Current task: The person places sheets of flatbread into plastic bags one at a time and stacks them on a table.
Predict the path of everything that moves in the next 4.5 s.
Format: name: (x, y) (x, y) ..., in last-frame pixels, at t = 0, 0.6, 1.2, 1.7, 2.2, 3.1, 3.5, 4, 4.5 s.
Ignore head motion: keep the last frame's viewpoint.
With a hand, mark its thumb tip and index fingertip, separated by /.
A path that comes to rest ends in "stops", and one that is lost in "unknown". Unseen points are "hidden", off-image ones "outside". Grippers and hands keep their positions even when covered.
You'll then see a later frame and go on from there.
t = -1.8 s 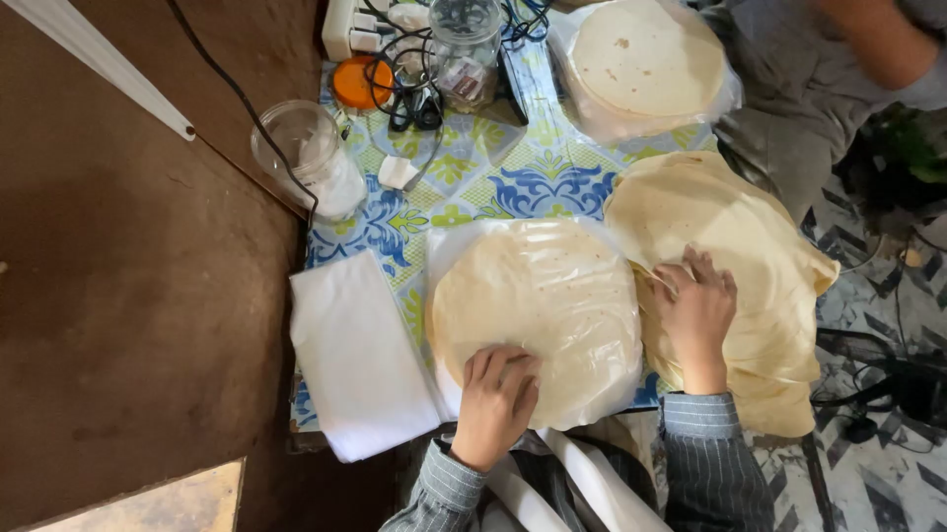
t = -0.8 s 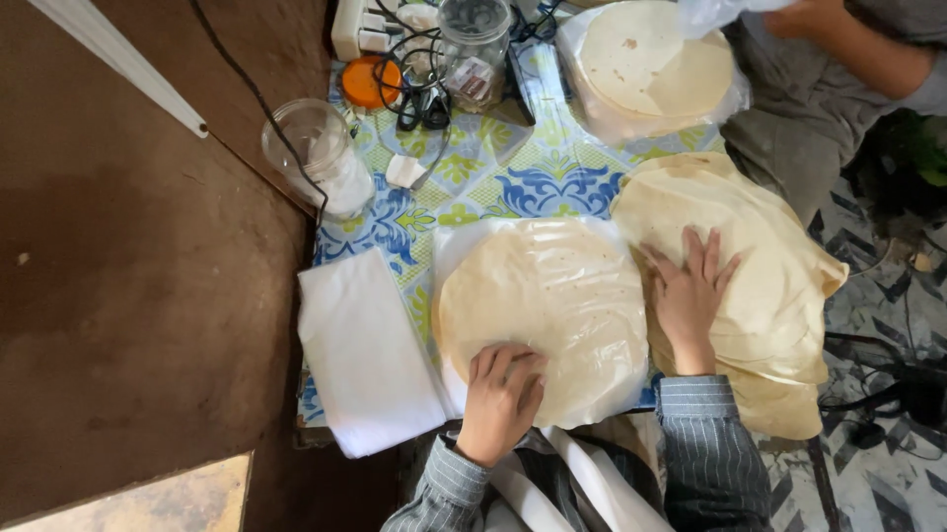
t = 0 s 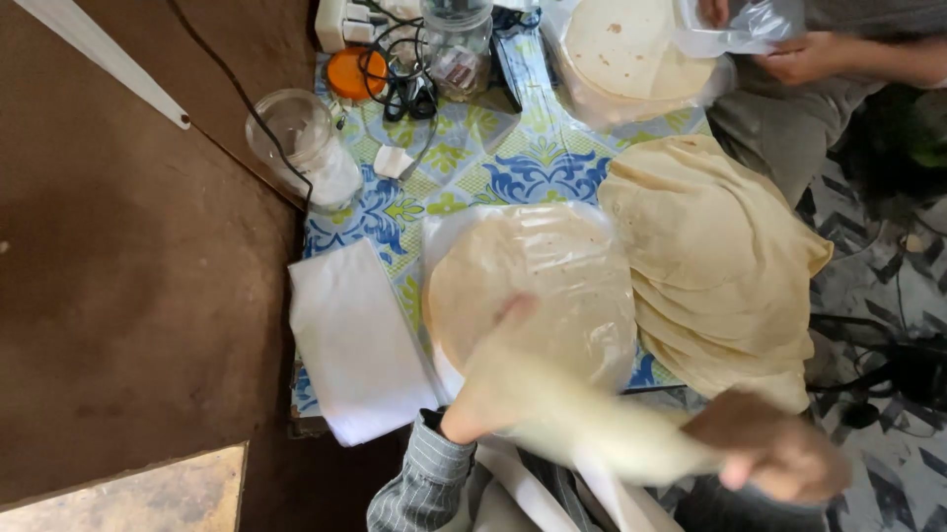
round pale flatbread: (599, 421) (541, 304) stops
clear plastic bag: (361, 341) (361, 341) (361, 341) (361, 341) (361, 341) (366, 333) (370, 332) stops
left hand: (552, 390)/(525, 306) (455, 309)/(452, 317) (449, 299)/(446, 311) (446, 303)/(443, 308) (453, 309)/(434, 306) (404, 346)/(403, 325) (419, 372)/(391, 347) (423, 371)/(398, 345) (436, 363)/(434, 341)
right hand: (732, 469)/(688, 455) (616, 275)/(608, 269) (623, 268)/(618, 275) (617, 270)/(618, 274) (597, 297)/(638, 261) (514, 326)/(511, 309) (441, 395)/(431, 347) (440, 378)/(439, 353) (463, 357)/(456, 345)

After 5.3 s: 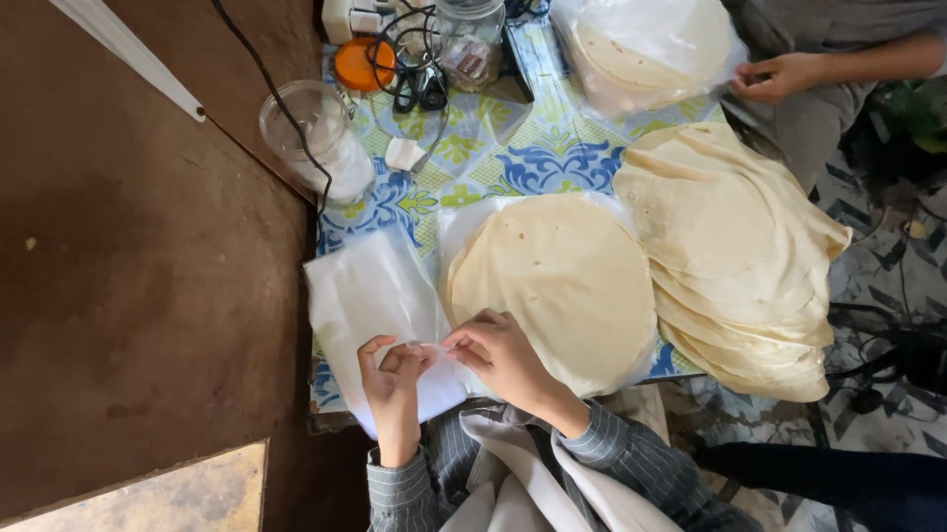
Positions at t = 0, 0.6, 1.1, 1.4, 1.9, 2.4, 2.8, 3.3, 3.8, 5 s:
clear plastic bag: (382, 325) (380, 330) (389, 328) (415, 318) (543, 274) (597, 397) (693, 422) (610, 266) (558, 273) (544, 292)
left hand: (416, 353)/(395, 338) (438, 359)/(406, 333) (426, 362)/(416, 340) (390, 364)/(373, 337) (416, 335)/(404, 315) (520, 351)/(575, 340) (609, 448)/(627, 434) (501, 282)/(505, 251) (491, 275)/(457, 244) (462, 344)/(437, 312)
right hand: (450, 356)/(446, 344) (440, 363)/(442, 350) (456, 340)/(454, 320) (476, 339)/(446, 319) (632, 293)/(620, 221) (685, 513)/(648, 477) (836, 431)/(825, 369) (677, 328)/(646, 259) (625, 274)/(623, 266) (634, 316)/(647, 260)

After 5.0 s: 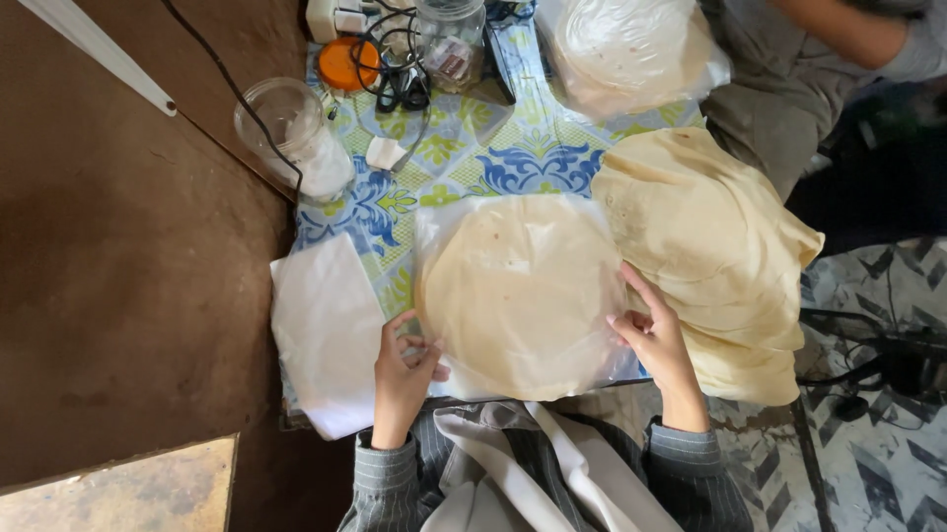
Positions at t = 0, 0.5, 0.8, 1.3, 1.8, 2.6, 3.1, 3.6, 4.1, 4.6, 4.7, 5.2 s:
round pale flatbread: (691, 229) (691, 229) (691, 229) (691, 229) (691, 229) (701, 229) (822, 213) (626, 345) (533, 298) stops
left hand: (438, 345)/(414, 313) (447, 335)/(427, 288) (526, 291)/(504, 249) (536, 296)/(482, 241) (534, 293)/(482, 239) (532, 295)/(482, 241) (516, 291)/(489, 255) (524, 376)/(527, 273) (450, 289)/(443, 289) (442, 285)/(429, 295) (443, 285)/(430, 295) (387, 355)/(321, 355)
right hand: (611, 321)/(624, 266) (608, 322)/(624, 264) (537, 275)/(549, 234) (655, 250)/(665, 226) (643, 254)/(648, 231) (669, 245)/(698, 208) (893, 246)/(888, 231) (859, 324)/(844, 296) (621, 254)/(607, 251) (616, 261)/(613, 256) (608, 276)/(622, 255) (608, 280)/(628, 245)

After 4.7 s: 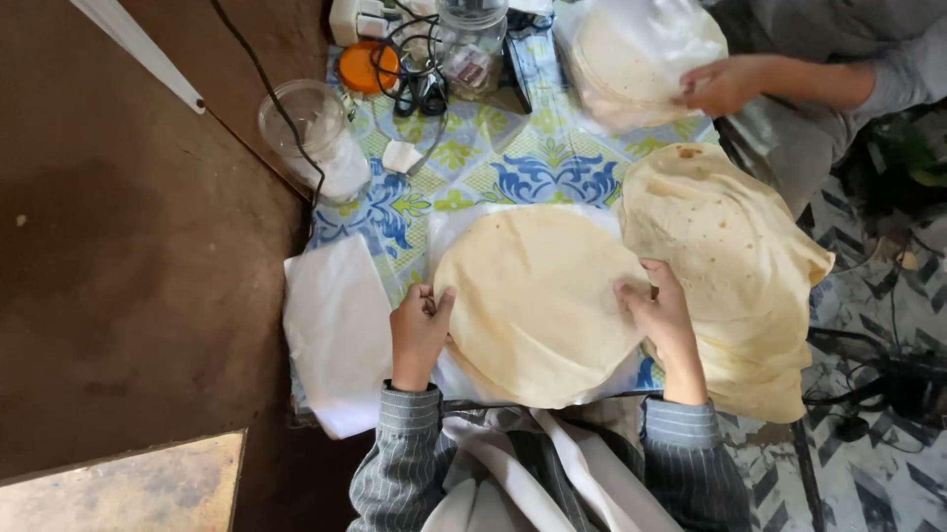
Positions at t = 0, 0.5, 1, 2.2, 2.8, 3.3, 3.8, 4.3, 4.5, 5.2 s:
clear plastic bag: (342, 334) (351, 336) (360, 328) (499, 301) (547, 271) (534, 287) (537, 292) (534, 296) (534, 301) (531, 305)
left hand: (453, 290)/(440, 300) (395, 358)/(329, 357) (413, 349)/(403, 321) (504, 334)/(486, 340) (488, 265)/(484, 271) (469, 273)/(456, 294) (468, 284)/(466, 292) (449, 289)/(446, 302) (449, 330)/(444, 323) (448, 359)/(446, 364)
right hand: (619, 286)/(633, 266) (619, 291)/(642, 256) (486, 321)/(480, 299) (546, 345)/(553, 272) (668, 245)/(650, 233) (648, 274)/(651, 251) (609, 295)/(638, 243) (628, 307)/(634, 274) (630, 326)/(631, 290) (624, 357)/(620, 320)

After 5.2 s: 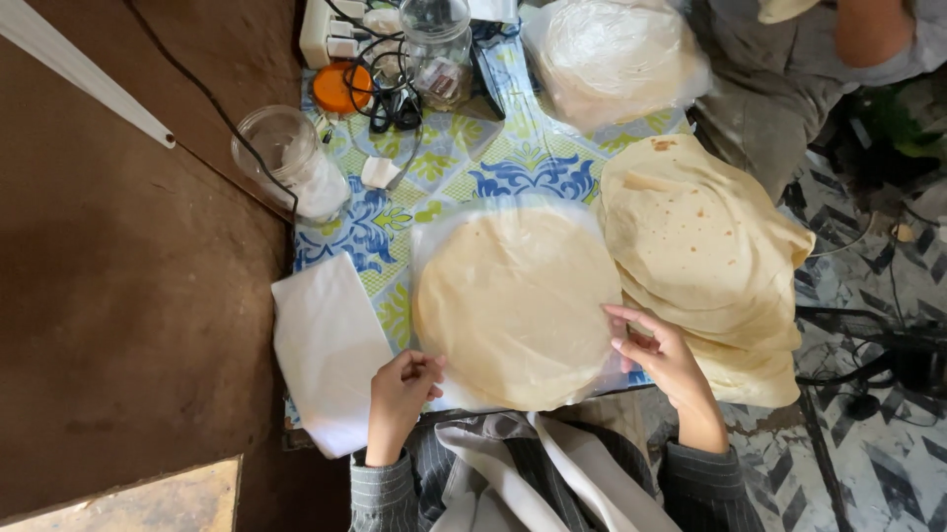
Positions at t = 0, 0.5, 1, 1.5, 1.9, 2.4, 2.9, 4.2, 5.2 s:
left hand: (439, 361)/(438, 367) (439, 363)/(438, 370) (431, 311)/(430, 318) (446, 345)/(434, 344) (438, 339)/(414, 304) (512, 302)/(456, 257) (477, 295)/(424, 262) (546, 316)/(525, 270) (544, 317)/(525, 272)
right hand: (613, 346)/(607, 310) (618, 348)/(611, 306) (611, 299)/(612, 271) (624, 332)/(635, 282) (603, 318)/(618, 271) (526, 290)/(549, 243) (622, 275)/(627, 258) (718, 271)/(695, 270) (679, 245)/(689, 215)

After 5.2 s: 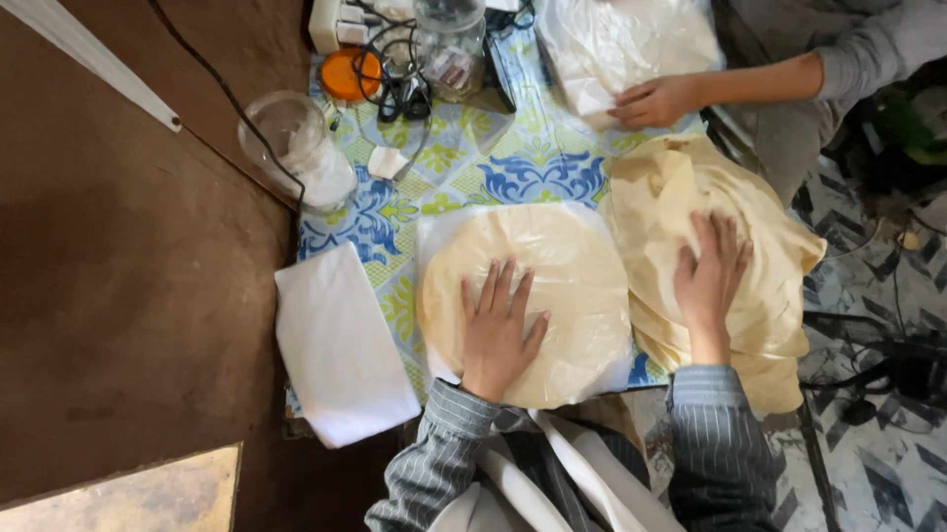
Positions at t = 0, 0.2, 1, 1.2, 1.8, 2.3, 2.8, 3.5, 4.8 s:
round flatbread with brown spots: (710, 236) (744, 211) (542, 376) (539, 305) stops
right hand: (684, 248)/(695, 218) (764, 237)/(761, 231) (646, 301)/(630, 275) (593, 286)/(594, 261) (612, 277)/(641, 257) (540, 306)/(550, 262) (539, 308)/(550, 262) (426, 338)/(433, 310) (435, 326)/(434, 321)

